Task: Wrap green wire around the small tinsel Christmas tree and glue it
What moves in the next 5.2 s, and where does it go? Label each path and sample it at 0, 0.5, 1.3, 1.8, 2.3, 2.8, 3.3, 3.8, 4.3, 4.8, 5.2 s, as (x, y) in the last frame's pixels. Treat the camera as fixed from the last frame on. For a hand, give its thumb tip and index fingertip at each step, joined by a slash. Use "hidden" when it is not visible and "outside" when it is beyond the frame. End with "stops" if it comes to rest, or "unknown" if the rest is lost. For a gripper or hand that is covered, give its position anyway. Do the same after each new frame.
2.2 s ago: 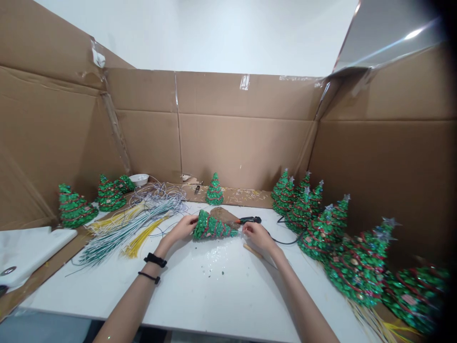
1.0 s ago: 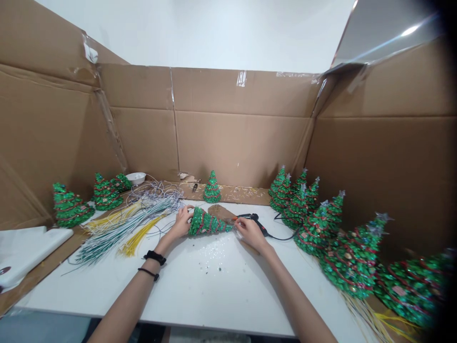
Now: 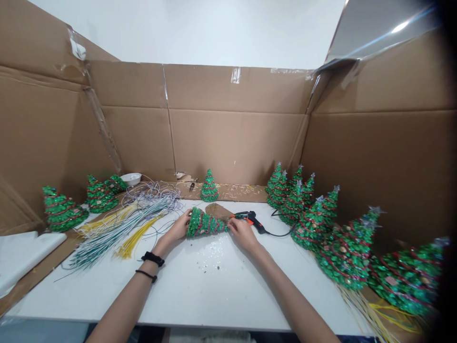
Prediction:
left hand: (193, 223)/(199, 225) (193, 222)/(200, 219) (192, 223)/(201, 220) (194, 223)/(201, 222) (195, 223)/(201, 222) (184, 221)/(196, 221) (189, 221)/(195, 221) (193, 221)/(194, 221) (191, 212)/(191, 218) (186, 214)/(186, 215) (183, 217)/(184, 219)
right hand: (230, 225)/(227, 227) (233, 226)/(231, 229) (233, 227)/(233, 225) (234, 230)/(233, 230) (236, 229)/(235, 231) (237, 227)/(240, 231) (233, 227)/(239, 230) (232, 228)/(235, 231) (235, 228)/(233, 229) (240, 225)/(238, 228) (241, 226)/(239, 229)

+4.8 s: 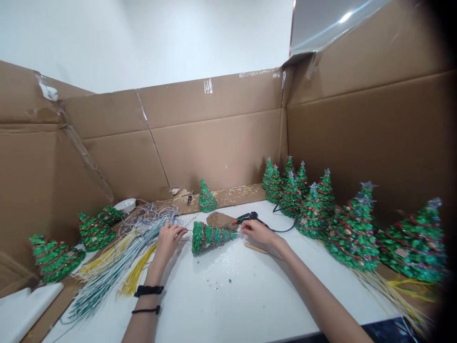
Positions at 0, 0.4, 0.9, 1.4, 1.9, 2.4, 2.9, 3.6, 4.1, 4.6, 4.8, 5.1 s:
left hand: (187, 231)/(187, 232) (184, 235)/(186, 237) (189, 238)/(192, 239) (188, 238)/(190, 242) (188, 238)/(192, 237) (192, 235)/(193, 238) (191, 235)/(194, 236) (196, 241)/(202, 241) stops
right hand: (244, 230)/(242, 234) (245, 231)/(243, 235) (242, 231)/(247, 233) (235, 234)/(238, 237) (238, 232)/(240, 237) (239, 231)/(242, 235) (234, 231)/(235, 232) (236, 224)/(239, 228) (250, 224)/(257, 219) (252, 219)/(253, 214) (252, 218)/(254, 213) (254, 214)/(256, 217)

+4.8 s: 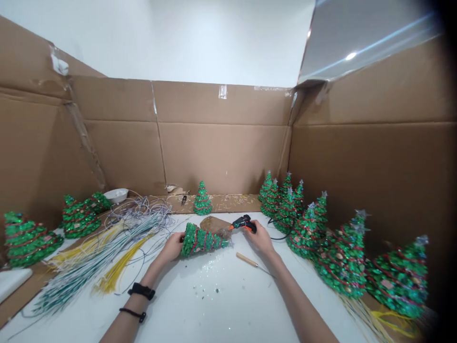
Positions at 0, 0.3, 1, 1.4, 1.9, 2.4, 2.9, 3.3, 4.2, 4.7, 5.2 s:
small green tinsel Christmas tree: (200, 241) (201, 241) (201, 241) (201, 242) (200, 242) (201, 242) (201, 242) (200, 241) (190, 242) stops
black and orange glue gun: (243, 222) (245, 220) (244, 218) (245, 218) (249, 210) (236, 217) (237, 219) (239, 217) (232, 226) (230, 229) (230, 230)
silver star topper on a wire: (231, 244) (231, 244) (230, 244) (231, 244) (231, 245) (231, 244) (231, 244) (231, 244) (222, 247) stops
left hand: (189, 244)/(193, 245) (188, 245)/(194, 246) (189, 244)/(194, 246) (188, 245)/(193, 245) (190, 245)/(195, 245) (190, 244)/(195, 245) (190, 245)/(196, 244) (190, 245)/(195, 245) (178, 246)/(180, 247) stops
right hand: (246, 228)/(248, 223) (248, 224)/(250, 228) (240, 224)/(249, 225) (239, 223)/(249, 223) (250, 215)/(251, 221) (237, 223)/(236, 229) (239, 221)/(238, 230) (239, 225)/(243, 220) (234, 231)/(235, 223) (233, 234)/(233, 227) (233, 234)/(233, 229)

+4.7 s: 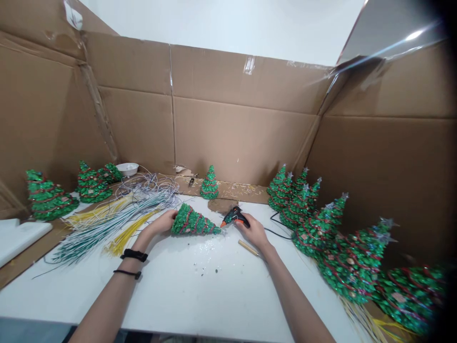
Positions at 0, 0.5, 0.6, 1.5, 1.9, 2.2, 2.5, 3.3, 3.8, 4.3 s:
right hand: (237, 221)/(238, 214) (238, 221)/(238, 216) (238, 221)/(238, 216) (241, 215)/(243, 211) (240, 216)/(245, 215) (241, 216)/(247, 212) (228, 220)/(226, 222) (220, 227)/(218, 233) (219, 224)/(218, 231) (216, 230)/(211, 226)

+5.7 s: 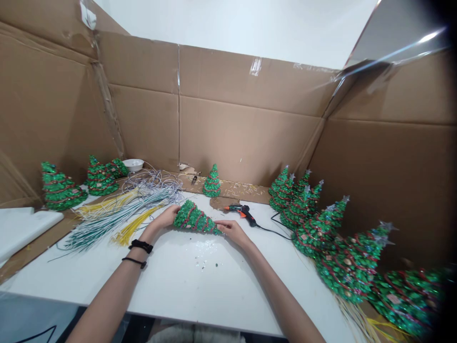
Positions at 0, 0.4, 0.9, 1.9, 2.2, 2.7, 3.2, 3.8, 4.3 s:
wooden-handled awl: (252, 246) (252, 246) (252, 246) (252, 246) (252, 246) (253, 217) (249, 233) (248, 234) (241, 227)
right hand: (216, 226)/(212, 224) (215, 227)/(213, 224) (217, 224)/(212, 224) (222, 218)/(213, 223) (236, 224)/(238, 221) (243, 215)/(246, 215) (233, 225)/(235, 236) (230, 222)/(230, 235) (227, 220)/(228, 232)

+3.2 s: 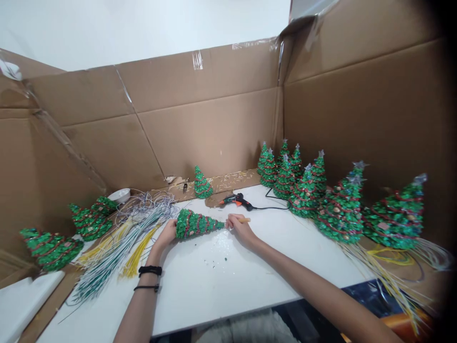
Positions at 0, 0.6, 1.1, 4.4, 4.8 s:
black and orange glue gun: (237, 200) (237, 200) (237, 200) (235, 195) (242, 186)
wooden-handled awl: (242, 220) (241, 221) (233, 218) (245, 204) (255, 198)
brown cardboard scrap: (218, 199) (218, 199) (218, 199) (217, 199) (235, 214)
left hand: (190, 226)/(191, 229) (192, 228)/(192, 229) (192, 227)/(192, 228) (247, 245)/(259, 253) (220, 192)/(220, 197)
right hand: (229, 218)/(234, 227) (226, 216)/(229, 228) (223, 216)/(227, 226) (244, 200)/(242, 198) (247, 191)/(248, 198)

